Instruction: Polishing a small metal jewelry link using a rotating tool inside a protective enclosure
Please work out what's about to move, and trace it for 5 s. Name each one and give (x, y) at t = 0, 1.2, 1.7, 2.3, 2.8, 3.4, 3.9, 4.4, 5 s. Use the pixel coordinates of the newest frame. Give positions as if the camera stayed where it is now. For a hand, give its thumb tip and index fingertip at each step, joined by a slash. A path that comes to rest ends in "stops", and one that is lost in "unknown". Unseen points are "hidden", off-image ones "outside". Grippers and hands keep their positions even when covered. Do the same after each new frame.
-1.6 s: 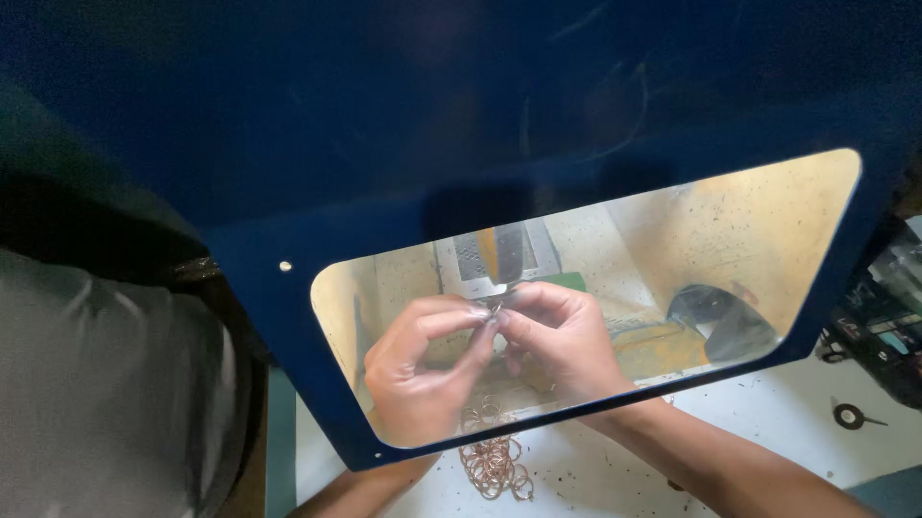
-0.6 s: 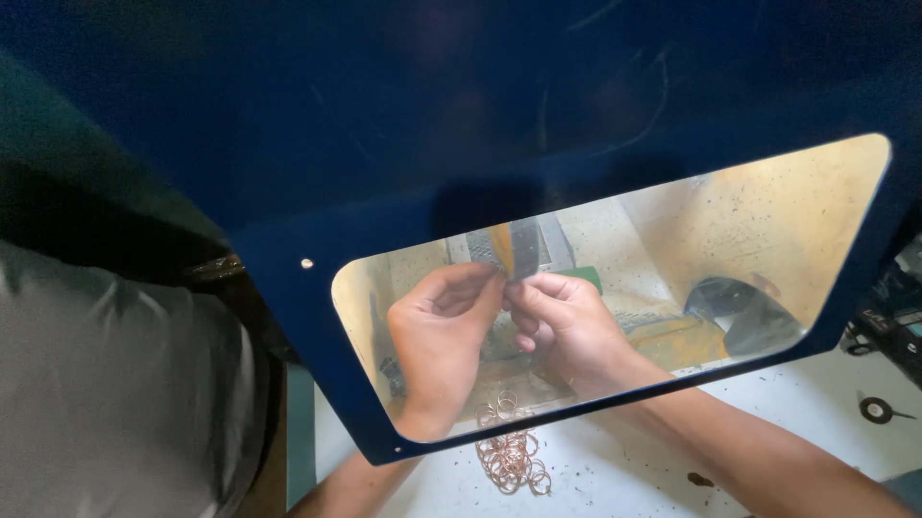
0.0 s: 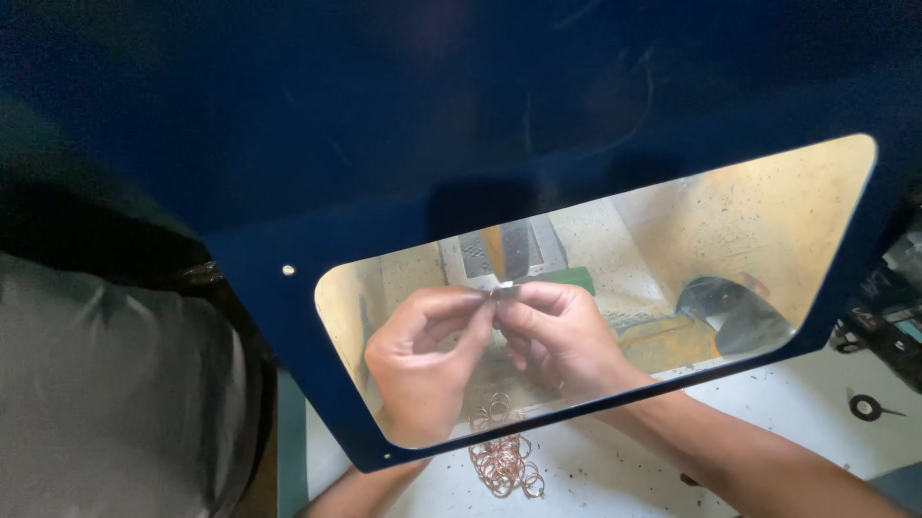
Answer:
small metal jewelry ring: (494, 298) (510, 287) (493, 282) (507, 296) (494, 282) (511, 294) (504, 288) (507, 299) (503, 292)
left hand: (492, 309)/(483, 298) (502, 292)/(494, 287) (493, 284)/(486, 275) (499, 302)/(504, 290) (488, 290)/(492, 278) (499, 304)/(489, 289) (493, 283)/(478, 267) (496, 304)/(490, 280) (496, 304)/(490, 282)
right hand: (498, 306)/(492, 316) (513, 297)/(514, 299) (499, 290)/(506, 289) (514, 308)/(515, 314) (504, 279)/(512, 309) (520, 287)/(528, 320) (509, 297)/(507, 288) (514, 305)/(507, 304) (507, 307)/(497, 296)

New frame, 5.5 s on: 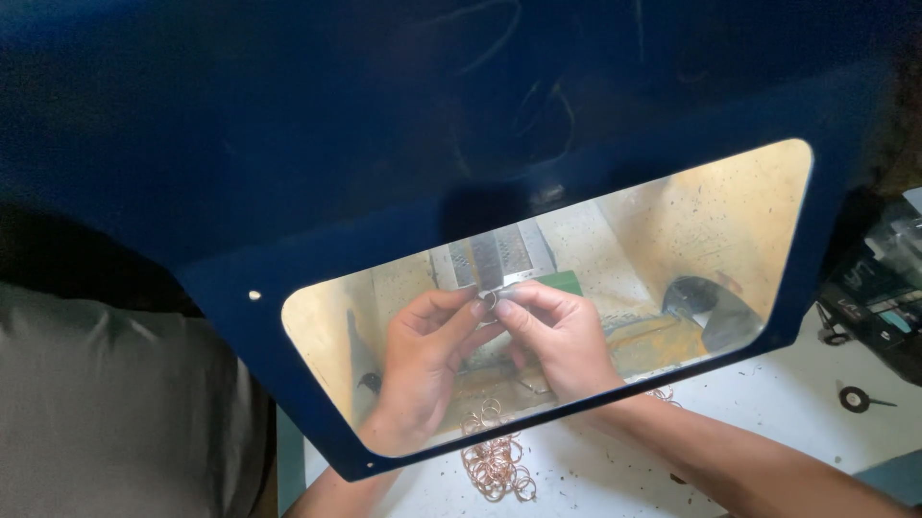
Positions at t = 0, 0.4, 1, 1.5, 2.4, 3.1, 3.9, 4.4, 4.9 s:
left hand: (480, 307)/(476, 300) (475, 304)/(461, 283) (481, 310)/(475, 295) (480, 308)/(462, 277) (477, 306)/(469, 291) (483, 291)/(485, 289) (476, 295)/(489, 297) (479, 302)/(481, 294) (483, 289)/(490, 287)

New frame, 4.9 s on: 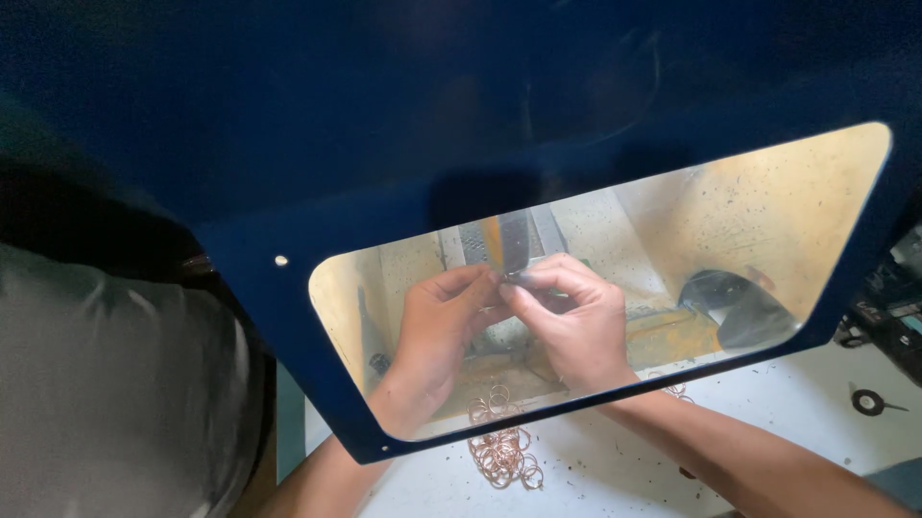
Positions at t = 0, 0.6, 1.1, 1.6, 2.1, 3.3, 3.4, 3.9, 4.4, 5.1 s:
left hand: (504, 272)/(509, 271) (497, 280)/(496, 268) (514, 299)/(504, 289) (502, 285)/(475, 274) (495, 281)/(469, 261) (496, 279)/(490, 273) (496, 279)/(488, 274) (500, 292)/(482, 277) (511, 286)/(484, 263) (495, 281)/(461, 258)
right hand: (505, 288)/(507, 279) (508, 286)/(512, 279) (522, 297)/(521, 284) (514, 286)/(513, 283) (504, 281)/(507, 285) (507, 283)/(507, 284) (503, 284)/(504, 287) (510, 291)/(511, 289) (523, 285)/(517, 283) (504, 282)/(505, 282)

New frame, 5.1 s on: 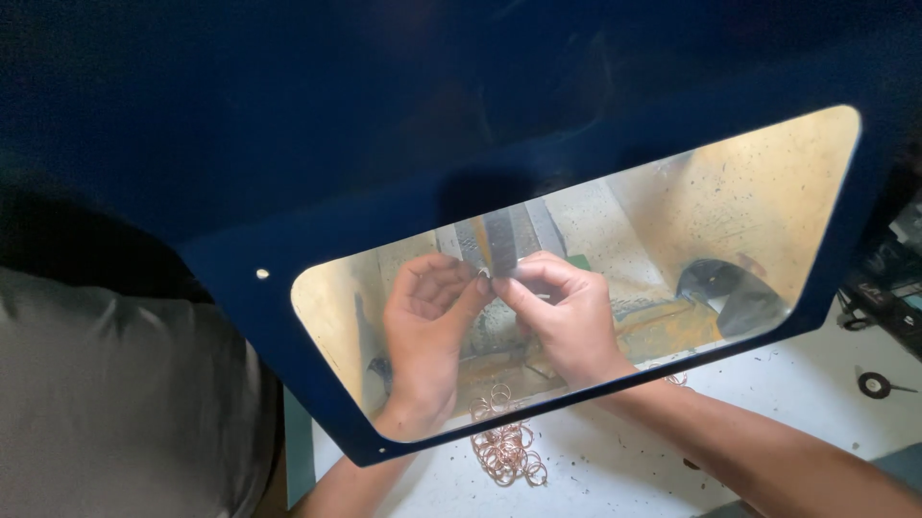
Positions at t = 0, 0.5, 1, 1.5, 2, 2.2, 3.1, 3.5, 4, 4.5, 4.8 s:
small metal jewelry ring: (487, 276) (499, 286) (491, 283) (495, 290) (492, 276) (487, 273) (499, 285) (492, 279) (505, 300) (506, 294) (500, 279)
left hand: (484, 281)/(450, 261) (492, 288)/(453, 264) (490, 277)/(454, 264) (493, 288)/(455, 265) (493, 282)/(460, 264) (488, 283)/(458, 262) (496, 281)/(501, 275) (489, 276)/(496, 272) (501, 305)/(493, 290) (503, 302)/(471, 282) (496, 280)/(465, 255)
right hand: (493, 282)/(495, 282) (501, 306)/(506, 301) (492, 286)/(492, 276) (497, 294)/(497, 285) (501, 279)/(496, 275) (494, 278)/(488, 271) (500, 292)/(500, 287) (496, 284)/(495, 284) (515, 311)/(510, 309) (511, 304)/(509, 298) (509, 279)/(508, 279)

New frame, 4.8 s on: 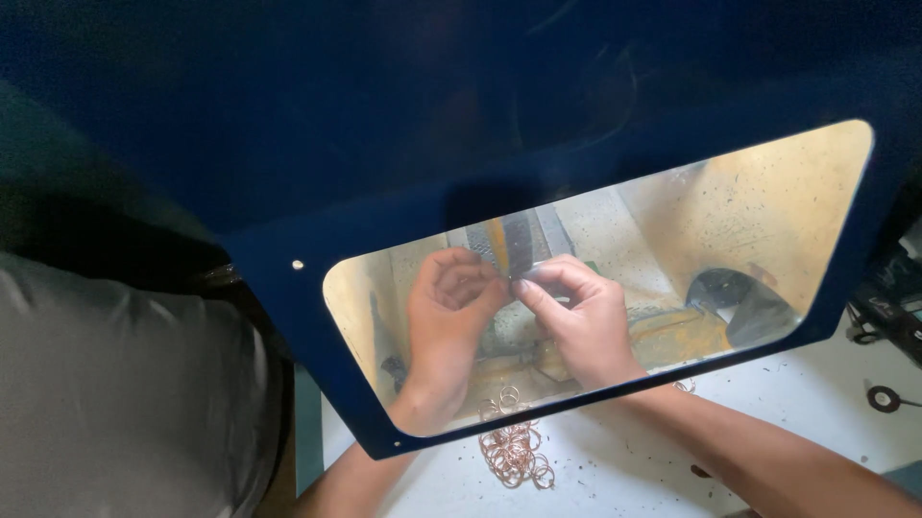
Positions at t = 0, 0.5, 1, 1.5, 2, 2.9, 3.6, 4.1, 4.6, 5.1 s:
left hand: (508, 283)/(478, 258) (506, 285)/(477, 258) (505, 280)/(482, 265) (508, 275)/(489, 264) (506, 279)/(486, 273) (518, 276)/(498, 268) (521, 277)/(502, 272) (505, 281)/(487, 275) (511, 298)/(492, 290) (507, 292)/(490, 284)
right hand: (521, 283)/(519, 283) (510, 298)/(515, 293) (509, 294)/(510, 290) (516, 289)/(514, 292) (509, 297)/(513, 290) (513, 293)/(510, 287) (509, 295)/(505, 287) (514, 290)/(509, 291) (516, 286)/(507, 305) (516, 286)/(514, 302)

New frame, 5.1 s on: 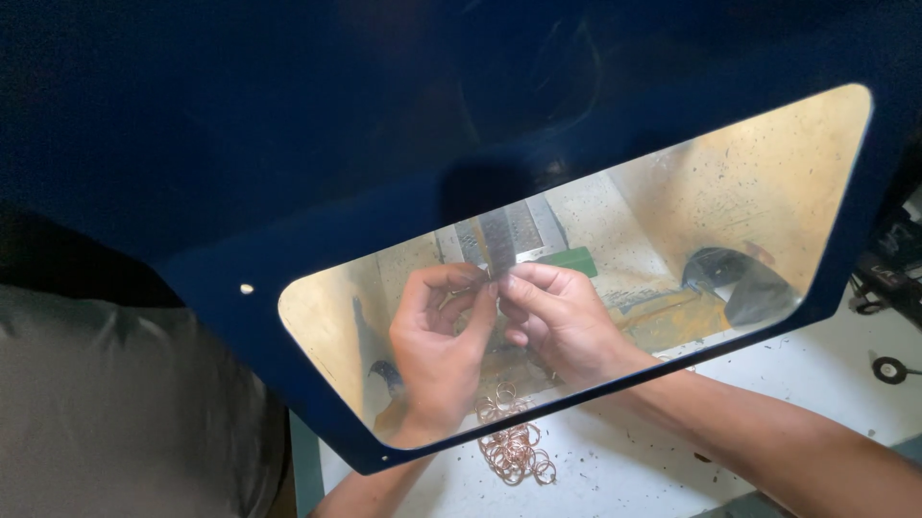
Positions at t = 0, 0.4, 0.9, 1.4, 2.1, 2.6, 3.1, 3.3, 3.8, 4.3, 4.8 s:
small metal jewelry ring: (494, 281) (492, 283) (499, 309) (503, 308) (496, 277) (492, 283) (502, 306) (504, 305) (506, 301) (491, 280) (519, 261)
left hand: (491, 289)/(472, 282) (492, 295)/(471, 278) (499, 324)/(487, 311) (506, 318)/(495, 307) (492, 282)/(469, 268) (493, 297)/(470, 288) (500, 320)/(490, 316) (504, 320)/(493, 308) (498, 311)/(495, 304) (486, 278)/(486, 275) (472, 270)/(477, 267)
right hand: (502, 280)/(500, 296) (502, 285)/(497, 299) (507, 313)/(502, 317) (510, 310)/(503, 315) (499, 274)/(487, 283) (502, 284)/(485, 291) (510, 307)/(498, 313) (512, 308)/(497, 312) (514, 304)/(517, 306) (499, 280)/(495, 284) (528, 265)/(522, 260)

